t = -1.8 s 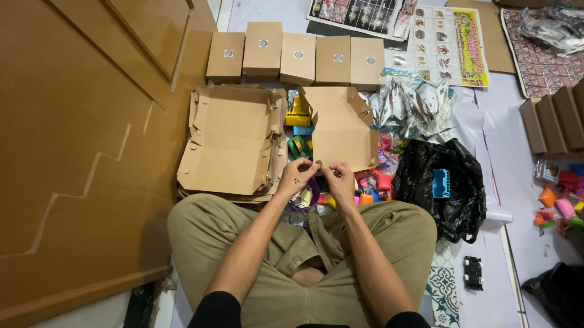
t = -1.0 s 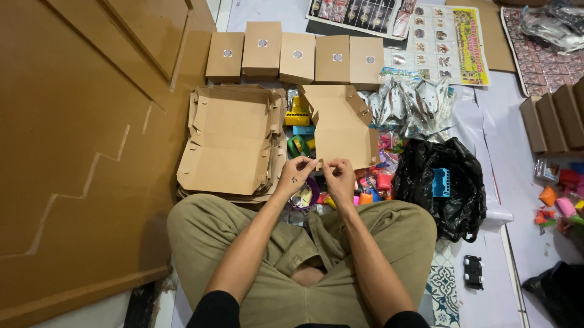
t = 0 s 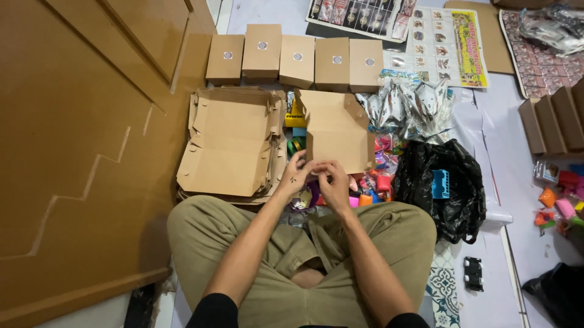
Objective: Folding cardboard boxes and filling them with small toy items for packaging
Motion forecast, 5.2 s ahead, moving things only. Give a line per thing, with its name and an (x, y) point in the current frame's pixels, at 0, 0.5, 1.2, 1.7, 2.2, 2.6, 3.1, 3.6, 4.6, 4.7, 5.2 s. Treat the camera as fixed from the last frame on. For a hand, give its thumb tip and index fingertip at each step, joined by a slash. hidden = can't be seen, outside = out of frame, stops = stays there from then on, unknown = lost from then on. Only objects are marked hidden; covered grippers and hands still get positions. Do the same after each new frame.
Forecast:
brown cardboard clamshell box: (337, 131) (335, 136) (318, 152) (320, 153) (329, 176) (301, 119) (321, 126) (327, 136) (322, 143) (325, 140) (311, 136)
left hand: (320, 160)/(309, 150) (305, 150)/(298, 142) (282, 137)/(278, 138) (268, 137)/(269, 136) (275, 147)/(280, 133) (247, 134)/(246, 126) (291, 143)/(289, 140) (320, 169)/(316, 172) (310, 193)/(317, 188) (314, 187)/(318, 185) (320, 176)/(330, 172)
right hand: (321, 174)/(312, 171) (371, 149)/(378, 146) (354, 170)/(357, 146) (366, 159)/(366, 145) (384, 156)/(378, 154) (386, 149)/(359, 166) (351, 152)/(351, 141) (354, 151)/(364, 140) (342, 169)/(351, 154) (344, 167)/(353, 157) (351, 153)/(350, 155)

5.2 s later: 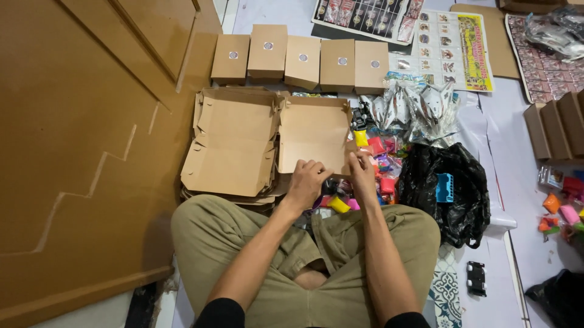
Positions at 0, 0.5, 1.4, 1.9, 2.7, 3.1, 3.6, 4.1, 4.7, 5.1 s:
brown cardboard clamshell box: (315, 136) (308, 129) (310, 128) stops
right hand: (354, 153)/(353, 156) (337, 161)/(343, 156) (337, 168)/(343, 162) (336, 169)/(343, 162) (334, 166)/(342, 162) (335, 166)/(343, 163) (336, 165)/(340, 165) (332, 167)/(336, 164) (339, 164)/(340, 161) (337, 159)/(338, 159)

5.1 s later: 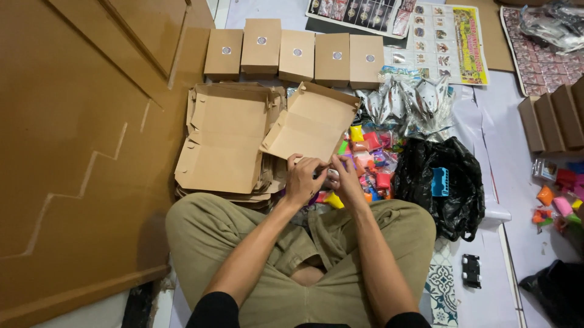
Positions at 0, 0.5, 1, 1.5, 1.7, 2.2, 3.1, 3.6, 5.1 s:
brown cardboard clamshell box: (309, 124) (324, 124) (322, 122) (324, 122) stops
left hand: (326, 170)/(326, 166) (298, 145)/(286, 128) (295, 150)/(291, 149) (294, 150)/(292, 151) (294, 152)/(292, 151) (307, 154)/(302, 154) (314, 159)/(305, 154) (312, 158)/(302, 153) (314, 158)/(308, 151)
right hand: (334, 156)/(335, 157) (360, 150)/(361, 146) (344, 155)/(361, 145) (312, 166)/(311, 166) (316, 166)/(311, 162) (317, 165)/(312, 156) (316, 165)/(318, 158) stops

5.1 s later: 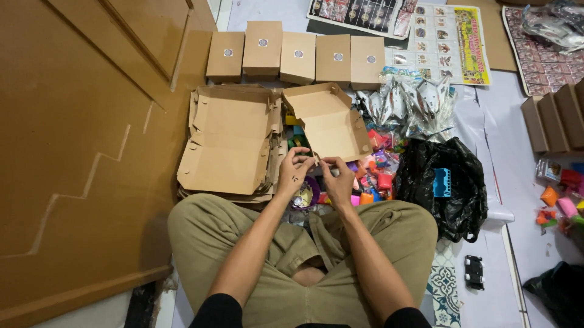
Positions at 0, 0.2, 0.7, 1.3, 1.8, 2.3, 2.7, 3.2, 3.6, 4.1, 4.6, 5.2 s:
brown cardboard clamshell box: (328, 122) (328, 121) (329, 122) (329, 122) (329, 124) (328, 130) (332, 150) (318, 147) (300, 152) (291, 163) (286, 155) (282, 161)
left hand: (314, 159)/(308, 152) (315, 159)/(306, 151) (314, 158)/(309, 154) (315, 158)/(315, 156) (314, 150)/(303, 147) (307, 148)/(293, 136) (302, 145)/(298, 134) (282, 143)/(280, 131) (325, 160)/(327, 149) (322, 164)/(323, 143) (314, 153)/(324, 150) (326, 157)/(314, 160)
right hand: (319, 163)/(320, 161) (319, 162)/(321, 160) (318, 163)/(317, 161) (316, 167)/(319, 161) (316, 167)/(318, 163) (343, 154)/(346, 144) (366, 148)/(374, 134) (353, 148)/(362, 143) (334, 161)/(341, 147) (328, 169)/(333, 154) (326, 162)/(328, 153) (323, 162)/(325, 157)

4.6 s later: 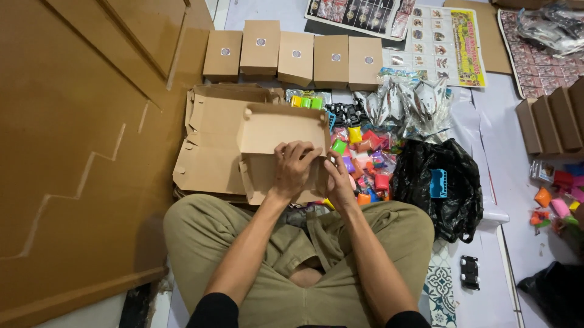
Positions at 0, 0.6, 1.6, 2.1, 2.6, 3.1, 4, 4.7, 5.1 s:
left hand: (313, 153)/(323, 150) (326, 157)/(313, 160) (315, 151)/(313, 155) (322, 160)/(321, 159) (322, 162)/(319, 158) (321, 164)/(319, 162) (323, 164)/(319, 163) (322, 163)/(321, 162) (326, 162)/(322, 155)

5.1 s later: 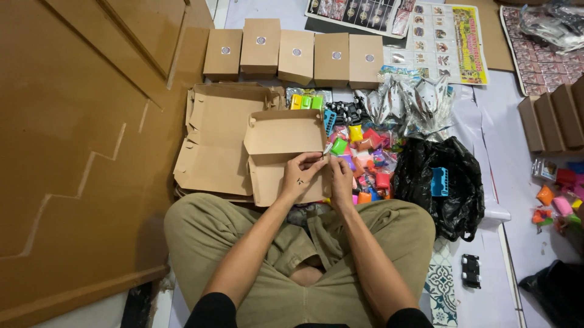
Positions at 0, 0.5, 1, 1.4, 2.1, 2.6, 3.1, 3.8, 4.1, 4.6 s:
brown cardboard clamshell box: (287, 155) (286, 154) (292, 149) (315, 142) (327, 143) (323, 139) (332, 148) (334, 129) (354, 144) (370, 156)
left hand: (326, 162)/(322, 155) (323, 162)/(321, 156) (323, 163)/(328, 158) (292, 139)/(296, 136) (293, 136)/(288, 132) (286, 142)/(286, 138) (300, 145)/(301, 149) (319, 154)/(320, 150) (330, 151)/(337, 146) (358, 142)/(353, 137)
right hand: (333, 157)/(331, 162) (325, 157)/(324, 158) (327, 158)/(330, 157) (347, 156)/(349, 154) (357, 157)/(359, 153) (347, 152)/(350, 145) (299, 178)/(301, 164) (328, 163)/(327, 155) (339, 150)/(341, 138) (360, 149)/(361, 143)

